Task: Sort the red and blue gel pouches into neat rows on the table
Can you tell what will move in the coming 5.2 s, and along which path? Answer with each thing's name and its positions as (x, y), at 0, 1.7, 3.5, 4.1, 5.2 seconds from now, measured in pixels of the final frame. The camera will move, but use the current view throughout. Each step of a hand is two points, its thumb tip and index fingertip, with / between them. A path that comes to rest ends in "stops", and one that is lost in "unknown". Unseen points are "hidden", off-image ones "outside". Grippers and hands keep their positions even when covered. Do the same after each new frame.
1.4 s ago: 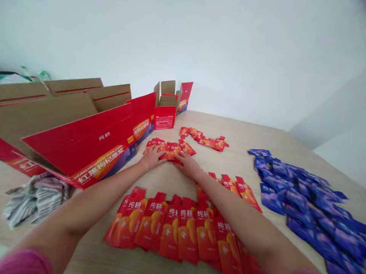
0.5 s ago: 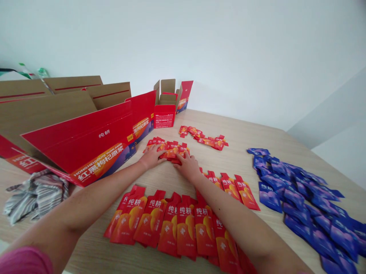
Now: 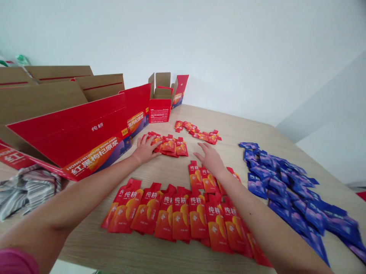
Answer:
bunch of red gel pouches: (209, 180) (209, 180) (160, 168) (159, 170) (151, 174)
bunch of red gel pouches: (130, 207) (130, 207) (130, 207) (130, 207) (138, 209)
left hand: (160, 152)/(161, 141) (126, 178)/(131, 167) (153, 155)/(148, 157) (141, 162)/(138, 156) (141, 216)/(143, 202)
right hand: (195, 152)/(197, 143) (180, 191)/(180, 183) (132, 255)/(135, 221) (135, 252)/(135, 221) (128, 265)/(132, 230)

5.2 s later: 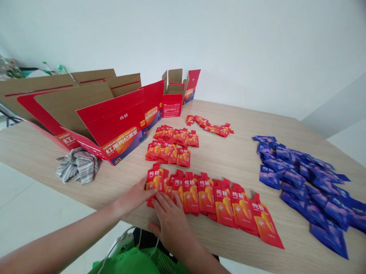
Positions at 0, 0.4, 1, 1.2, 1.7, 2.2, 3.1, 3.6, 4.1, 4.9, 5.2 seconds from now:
bunch of red gel pouches: (155, 181) (149, 183) (181, 147) (178, 154) (175, 153) (176, 154) hidden hidden hidden hidden hidden
bunch of red gel pouches: (185, 192) (185, 192) (185, 192) (185, 192) (185, 192) (181, 190) (196, 161) (194, 156) (193, 156) stops
bunch of red gel pouches: (216, 199) (216, 199) (216, 199) (216, 199) (216, 199) (216, 199) (216, 199) (216, 199) (216, 199) (195, 191) (163, 187)
left hand: (157, 189)/(158, 180) (150, 186)/(152, 181) (173, 150)/(173, 148) (171, 153)/(170, 149) (165, 160)/(163, 151) (175, 191)/(174, 187) (192, 153)/(194, 158) (172, 165)/(175, 160) (156, 162)/(159, 157) (184, 212)/(193, 198) (149, 197)/(156, 188)
right hand: (147, 221)/(150, 200) (154, 215)/(156, 195) (189, 151)/(186, 152) (184, 156)/(189, 155) (183, 153)/(189, 156) (176, 214)/(175, 194) (198, 158)/(198, 156) (196, 157)/(198, 158) unknown

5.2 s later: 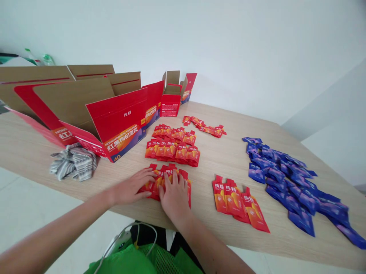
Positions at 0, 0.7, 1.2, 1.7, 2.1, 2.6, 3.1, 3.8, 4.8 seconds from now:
bunch of red gel pouches: (169, 181) (163, 181) (160, 179) (159, 179) (159, 179) (156, 177) stops
bunch of red gel pouches: (238, 202) (241, 204) (205, 189) (197, 188) (197, 189) (197, 189) (196, 189) (197, 188) (188, 184)
left hand: (151, 192)/(157, 184) (143, 186)/(149, 174) (141, 187)/(147, 181) (139, 178)/(143, 169) (157, 179)/(150, 165) (146, 174)/(143, 162) (137, 178)/(133, 171) (145, 184)/(142, 173) (143, 183)/(143, 174)
right hand: (161, 186)/(165, 174) (207, 194)/(212, 184) (193, 191)/(202, 183) (204, 194)/(208, 187) (205, 202)/(206, 193) (206, 203)/(206, 193) (206, 204)/(207, 193) (212, 205)/(213, 194) (185, 188)/(187, 181)

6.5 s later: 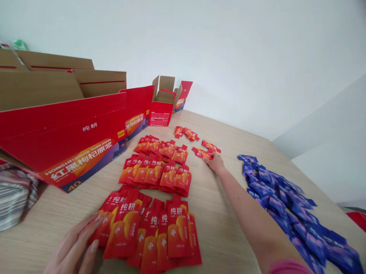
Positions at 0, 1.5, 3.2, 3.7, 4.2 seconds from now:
bunch of red gel pouches: (203, 155) (168, 240) hidden hidden hidden
red gel pouch: (211, 147) (211, 147) (208, 145) (210, 146) (150, 244)
left hand: (95, 243)/(102, 221) (145, 195)/(149, 195) (73, 233)/(77, 227) (74, 231)/(78, 229) outside
right hand: (204, 157)/(212, 155) (193, 242)/(206, 201) (208, 149)/(210, 146) (217, 154)/(214, 150) outside

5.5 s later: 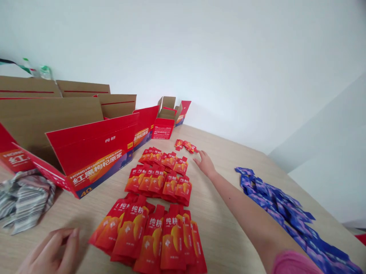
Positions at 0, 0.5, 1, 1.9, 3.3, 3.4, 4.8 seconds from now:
bunch of red gel pouches: (186, 146) (186, 146) (215, 192) (233, 261) outside outside outside
red gel pouch: hidden hidden hidden (219, 259) (176, 242) (163, 234) (153, 236)
right hand: (194, 158)/(197, 151) (181, 145)/(183, 144) (209, 194)/(208, 186) (229, 271)/(221, 251) (183, 231)/(183, 208) (168, 222)/(171, 202) outside/(244, 269)

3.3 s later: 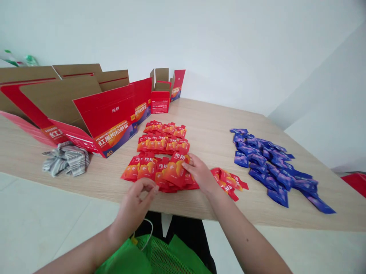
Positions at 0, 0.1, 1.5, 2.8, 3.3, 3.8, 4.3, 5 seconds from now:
bunch of red gel pouches: (228, 183) (228, 183) (230, 193) (183, 174) (184, 173) (184, 172) (174, 169) (173, 167)
red gel pouch: (176, 169) (167, 169) (161, 172) (161, 172) (161, 172) (161, 172) (160, 171) (158, 167)
left hand: (157, 187)/(154, 191) (143, 183)/(140, 189) (228, 182)/(223, 179) (180, 181)/(182, 185) (185, 186)/(184, 201) (145, 176)/(145, 166) (144, 175)/(146, 165) (159, 188)/(163, 172)
right hand: (180, 162)/(180, 153) (170, 163)/(171, 153) (231, 197)/(227, 187) (189, 181)/(182, 167) (191, 184)/(182, 171) (196, 185)/(185, 171) (175, 179)/(175, 171) (174, 178)/(174, 172)

